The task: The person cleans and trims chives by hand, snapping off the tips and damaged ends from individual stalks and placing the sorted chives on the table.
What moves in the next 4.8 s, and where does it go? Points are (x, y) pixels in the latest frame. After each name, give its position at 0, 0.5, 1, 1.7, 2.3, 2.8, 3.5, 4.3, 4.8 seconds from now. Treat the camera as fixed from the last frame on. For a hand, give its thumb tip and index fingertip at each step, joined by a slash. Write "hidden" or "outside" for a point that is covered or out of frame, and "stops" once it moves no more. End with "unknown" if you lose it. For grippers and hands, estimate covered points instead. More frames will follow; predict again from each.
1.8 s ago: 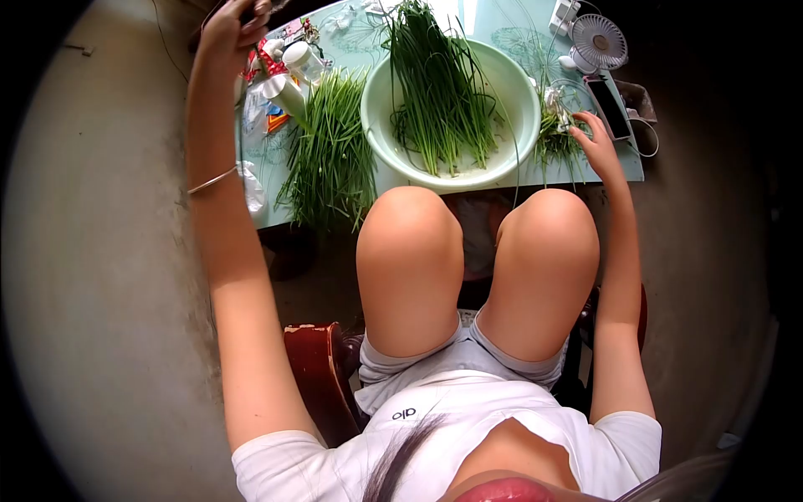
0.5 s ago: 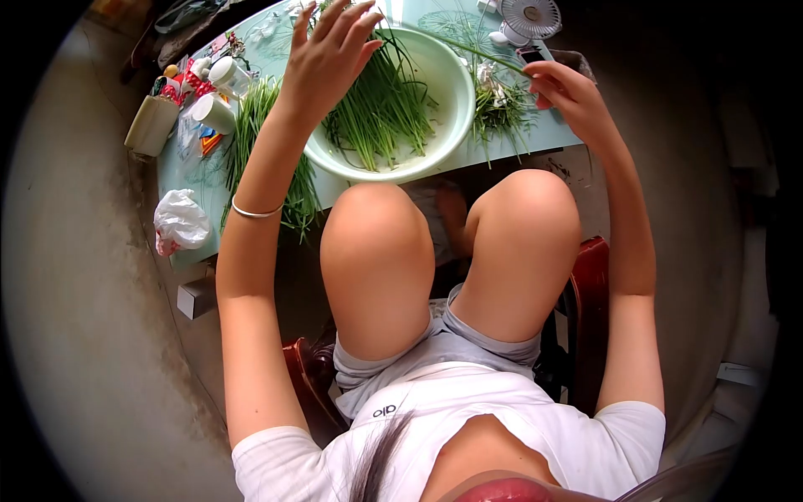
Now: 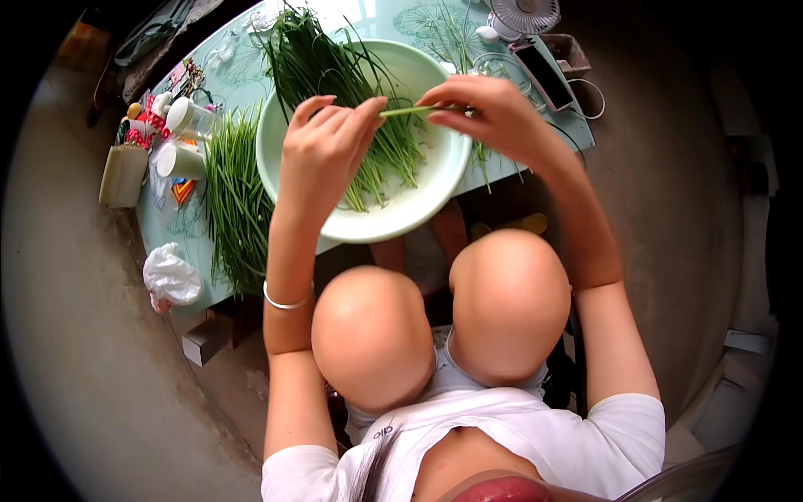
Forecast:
long green chive stalk: (424, 109) (410, 107) (420, 97) (433, 80) (473, 78) (605, 133) (551, 125) (496, 112) (517, 145)
left hand: (376, 120)/(385, 101) (384, 123)/(385, 105) (375, 118)/(381, 93) (379, 124)/(390, 103) (409, 136)/(422, 121) (421, 127)/(430, 113) (520, 115)/(546, 90) (468, 99)/(477, 82) (487, 101)/(493, 86)
right hand: (440, 117)/(431, 101) (409, 113)/(406, 99) (433, 105)/(424, 87) (445, 93)/(441, 78) (481, 77)/(471, 67) (675, 134)/(670, 108) (558, 128)/(551, 118) (503, 122)/(498, 113) (515, 125)/(509, 123)

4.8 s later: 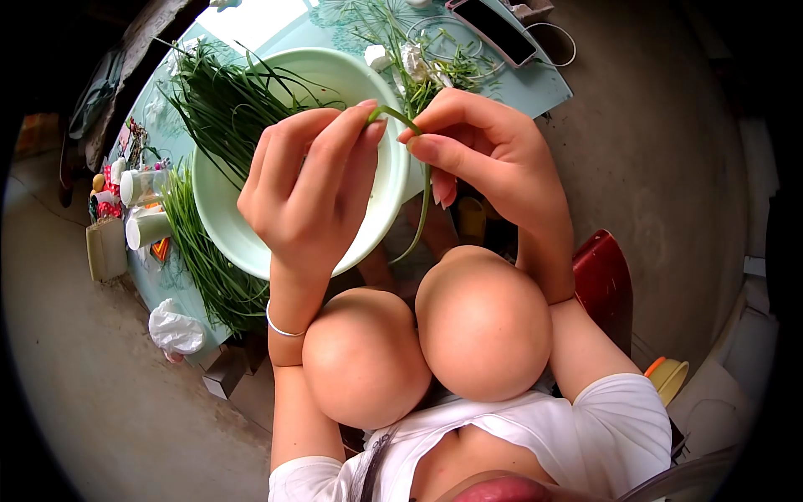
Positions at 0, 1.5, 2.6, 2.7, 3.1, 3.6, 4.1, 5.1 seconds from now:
long green chive stalk: (425, 176) (592, 201) (140, 327) (146, 327) (189, 259) hidden hidden hidden
left hand: (371, 122)/(363, 105) (402, 61)/(394, 59) (133, 321)/(144, 307) (130, 310)/(140, 298) (171, 237)/(177, 235) (185, 263)/(172, 250) (302, 406)/(294, 405) (342, 440)/(328, 426)
right hand: (418, 146)/(412, 142) (690, 145)/(666, 121) (412, 72)/(402, 41) (388, 90)/(375, 56) (410, 65)/(404, 64) (453, 49)/(446, 33) (361, 98)/(356, 99) (350, 172)/(368, 172)

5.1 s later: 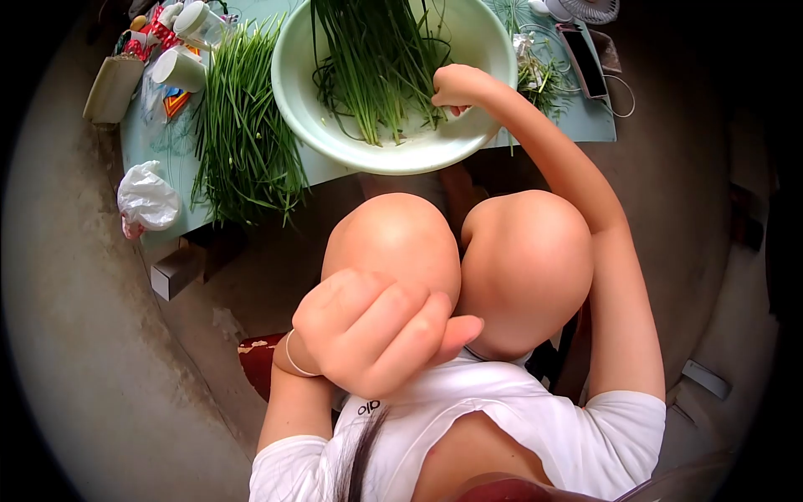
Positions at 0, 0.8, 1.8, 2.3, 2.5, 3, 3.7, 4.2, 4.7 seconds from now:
leafy chive stalk with pale stem: hidden (440, 78) (428, 92) (414, 95) (428, 95) (472, 72) (469, 65) (488, 72) (489, 80)
thin dark green chive piece: hidden hidden (477, 71) (457, 68) (471, 62) (561, 41) (582, 60) (585, 71) (598, 96)
left hand: (467, 314)/(430, 301) (437, 118)/(470, 99) (415, 103)/(418, 83) (401, 85)/(402, 69) (423, 95)/(418, 65) (484, 55)/(480, 48) (473, 60)/(478, 61) (490, 72)/(495, 72) (494, 75)/(497, 85)
right hand: (441, 99)/(456, 107) (451, 93)/(440, 108) (454, 97)/(440, 108) (453, 100)/(440, 86) (463, 84)/(446, 82) (529, 40)/(516, 41) (553, 58)/(542, 44) (510, 68)/(500, 62) (519, 71)/(507, 69)

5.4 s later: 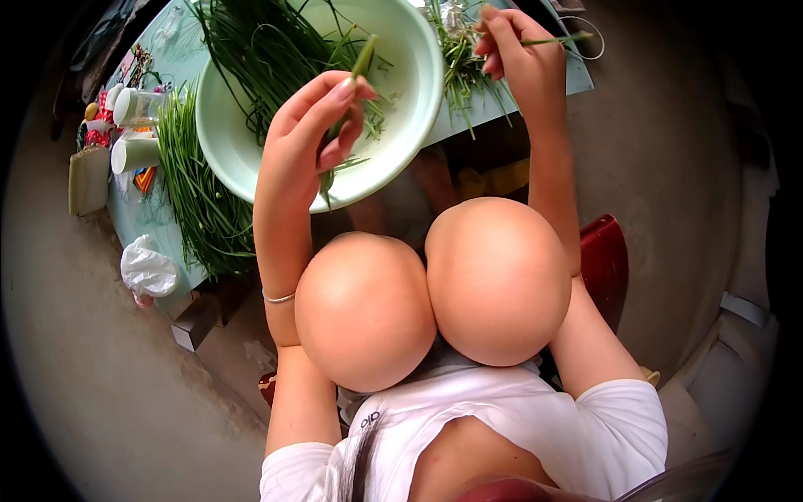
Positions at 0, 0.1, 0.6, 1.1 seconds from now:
leafy chive stalk with pale stem: (344, 113) (336, 108) (323, 106) (361, 111)
thin dark green chive piece: (546, 40) (535, 40) (446, 88) (407, 111)
left hand: (347, 85)/(372, 96) (351, 86)/(367, 91) (350, 69)/(371, 81) (403, 107)/(408, 118)
right hand: (483, 23)/(476, 27) (502, 24)/(499, 28) (452, 50)/(459, 43) (440, 61)/(435, 46)

